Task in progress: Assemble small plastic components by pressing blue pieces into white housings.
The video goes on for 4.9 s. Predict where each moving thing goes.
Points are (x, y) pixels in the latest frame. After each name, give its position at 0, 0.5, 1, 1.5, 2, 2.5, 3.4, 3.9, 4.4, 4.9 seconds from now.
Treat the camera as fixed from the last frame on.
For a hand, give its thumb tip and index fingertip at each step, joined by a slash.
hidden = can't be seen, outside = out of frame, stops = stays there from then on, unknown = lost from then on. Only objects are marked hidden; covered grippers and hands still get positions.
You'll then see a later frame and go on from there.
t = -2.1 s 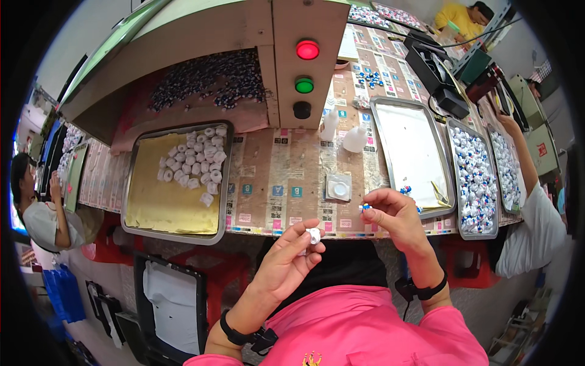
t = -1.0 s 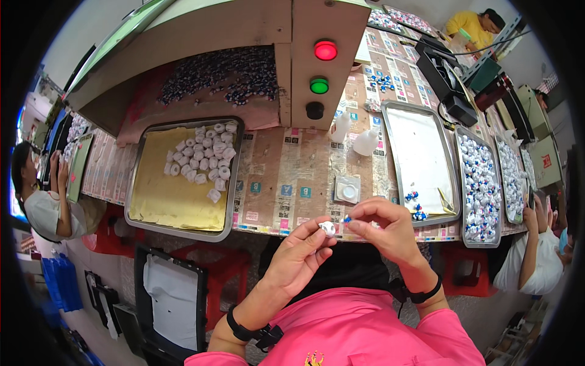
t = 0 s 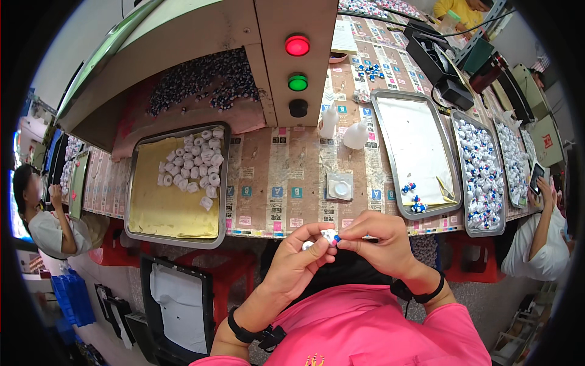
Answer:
white plastic housing: (329, 236) (335, 240) (493, 195) hidden hidden hidden hidden hidden hidden hidden
small blue plastic piece: (336, 240) (345, 245) (490, 194) hidden hidden hidden hidden hidden hidden hidden
white plastic housing: (307, 245) (317, 249) (315, 262) (308, 253) (318, 240) (314, 240) (322, 236) (327, 243) (333, 245) (422, 203)
small blue plastic piece: hidden hidden hidden hidden (401, 205) (355, 192) (338, 235) (337, 244) (343, 246) (427, 206)
left hand: (325, 241)/(331, 226) (331, 244)/(339, 236) (313, 257)/(319, 245) (302, 251)/(311, 238) (306, 237)/(319, 223) (303, 238)/(312, 227) (316, 241)/(319, 223) (325, 251)/(323, 231) (333, 256)/(330, 236) (279, 236)/(271, 216)
right hand: (345, 245)/(345, 235) (350, 253)/(352, 244) (485, 198)/(491, 192) (422, 196)/(425, 188) (400, 211)/(399, 198) (362, 198)/(356, 187) (347, 242)/(343, 229) (344, 250)/(343, 240) (348, 254)/(348, 244) (429, 210)/(433, 205)

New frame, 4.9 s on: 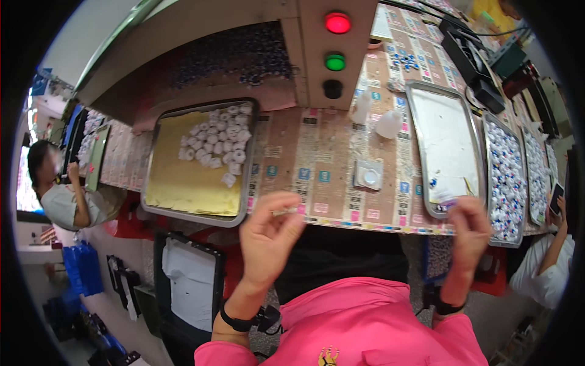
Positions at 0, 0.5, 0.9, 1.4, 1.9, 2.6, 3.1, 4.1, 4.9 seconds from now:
white plastic housing: hidden hidden hidden hidden (256, 200) (349, 226) (343, 227) (347, 226) (354, 235)
small blue plastic piece: (433, 183) (433, 183) (433, 183) (433, 183) (429, 185) (408, 205) (386, 184) (363, 224) (360, 238)
white plastic housing: hidden hidden hidden hidden (260, 215) (338, 231) (329, 234) (333, 231) (337, 239)
left hand: (302, 221)/(296, 199) (238, 172)/(236, 144) (236, 164)/(239, 143) (209, 162)/(204, 142) (251, 204)/(261, 179) (344, 235)/(353, 211) (338, 236)/(345, 215) (342, 231)/(349, 215) (354, 242)/(357, 227)
right hand: (453, 212)/(458, 207) (516, 206)/(518, 202) (487, 201)/(489, 194) (462, 207)/(464, 199) (439, 192)/(441, 181) (419, 204)/(411, 194) (392, 189)/(388, 178) (370, 226)/(366, 213) (368, 243)/(366, 229)

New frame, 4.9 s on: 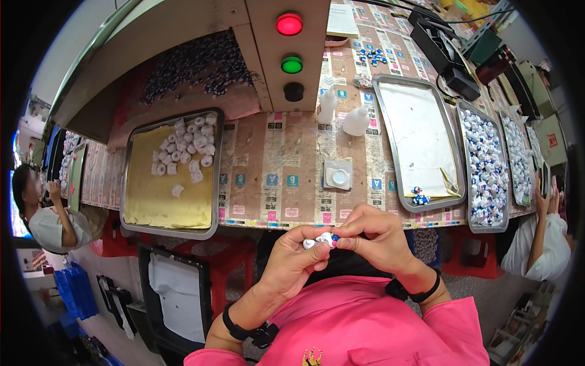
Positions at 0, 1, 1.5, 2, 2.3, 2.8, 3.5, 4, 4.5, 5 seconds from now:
white plastic housing: (309, 243) (315, 240) (313, 238) (315, 238) (317, 243) (313, 231) (320, 235) (323, 243) (381, 209) hidden
small blue plastic piece: (417, 190) (417, 190) (391, 189) (358, 188) (337, 179) (340, 187) (329, 232) (331, 240) (390, 207) hidden
white plastic housing: hidden (309, 256) (305, 254) (302, 249) (301, 245) (297, 239) (301, 242) (302, 247) (312, 238) (307, 235)
white plastic housing: hidden hidden (295, 261) (300, 263) (298, 267) (295, 260) hidden hidden (310, 263) (301, 253)
left hand: (327, 246)/(329, 230) (309, 240)/(315, 229) (304, 239)/(314, 223) (308, 242)/(318, 223) (311, 246)/(320, 228) (307, 237)/(311, 220) (315, 243)/(317, 225) (321, 250)/(320, 231) (321, 241)/(327, 222) (299, 234)/(317, 221)
right hand: (341, 245)/(337, 231) (469, 193)/(472, 184) (422, 182)/(417, 173) (368, 192)/(362, 182) (350, 179)/(347, 173) (349, 191)/(349, 184) (338, 234)/(337, 228) (339, 243)/(337, 236) (402, 209)/(402, 206) (497, 184)/(500, 179)

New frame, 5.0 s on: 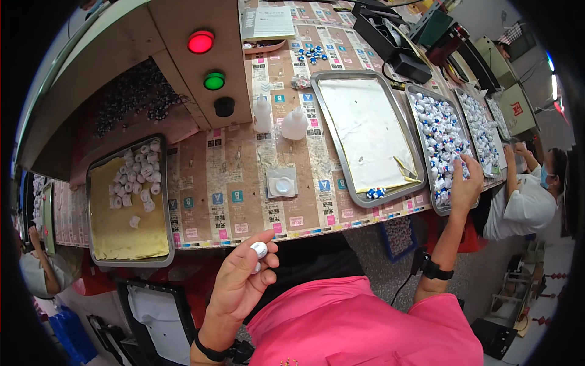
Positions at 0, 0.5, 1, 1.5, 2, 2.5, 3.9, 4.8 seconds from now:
white plastic housing: (259, 249) (264, 258) (273, 253) (265, 245) (260, 247) (260, 248) (273, 243) (431, 157)
small blue plastic piece: hidden (375, 186) (350, 198) (310, 203) (303, 192) (285, 185) (281, 241) (432, 153)
white plastic housing: (256, 267) (249, 268) (265, 267) (255, 262) (246, 256) hidden (257, 255) (237, 251)
left hand: (250, 249)/(267, 233) (259, 261)/(269, 241) (262, 251)/(275, 234) (255, 249)/(265, 227) (254, 252)/(260, 233) (255, 254)/(260, 235) (271, 250)/(275, 230) (243, 260)/(239, 239)
right hand: (458, 162)/(461, 156) (381, 193)/(379, 183) (358, 201)/(354, 187) (316, 208)/(310, 194) (312, 200)/(307, 188) (294, 186)/(289, 177) (290, 243)/(286, 234) (434, 162)/(437, 153)

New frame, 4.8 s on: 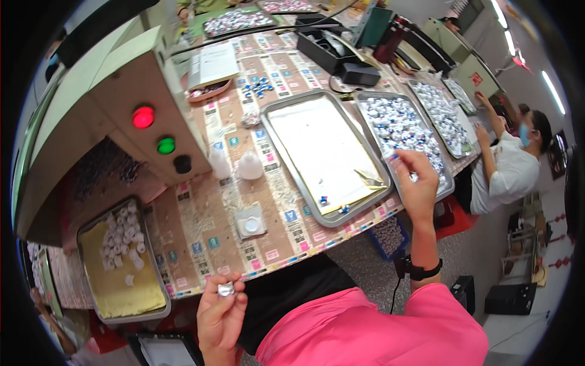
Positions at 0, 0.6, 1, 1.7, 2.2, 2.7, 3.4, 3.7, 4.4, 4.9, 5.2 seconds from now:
white plastic housing: (226, 289) (231, 279) (234, 283) (245, 280) (244, 278) (249, 274) (259, 284) (262, 283) (296, 270) hidden hidden
small blue plastic piece: (344, 210) (344, 210) (339, 207) (259, 225) (252, 224) (253, 270) (263, 286) (266, 285) (307, 271) hidden hidden
left hand: (233, 297)/(225, 278) (232, 282)/(235, 259) (229, 281)/(237, 260) (234, 284)/(240, 264) (232, 282)/(241, 265) (245, 278)/(247, 263) (259, 288)/(260, 271) (263, 288)/(261, 272) (293, 290)/(286, 260) (143, 258)/(135, 241) (149, 249)/(144, 228)
right hand: (398, 165)/(399, 155) (366, 196)/(365, 191) (342, 209)/(345, 205) (272, 223)/(266, 215) (266, 221)/(262, 217) (269, 269)/(261, 259) (276, 283)/(270, 279) (281, 284)/(275, 280) (320, 260)/(318, 256) (428, 148)/(429, 142) (416, 164)/(414, 156)

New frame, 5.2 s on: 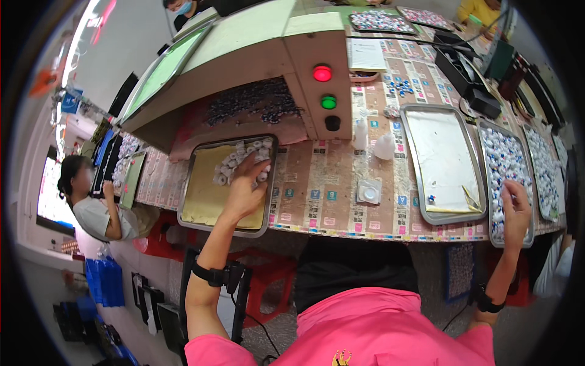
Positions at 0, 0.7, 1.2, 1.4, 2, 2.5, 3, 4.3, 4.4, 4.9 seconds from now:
left hand: (265, 182)/(267, 164) (240, 181)/(242, 166) (257, 143)/(250, 117) (276, 126)/(270, 98) (265, 132)/(257, 109) (271, 132)/(260, 113) (268, 127)/(256, 112) (270, 106)/(265, 96) (267, 105)/(264, 95) (264, 108)/(264, 92)
right hand: (508, 195)/(508, 188) outside (510, 317)/(503, 321) (485, 269)/(489, 268) (471, 238)/(471, 232) (455, 248)/(458, 244) (457, 251)/(459, 248) unknown

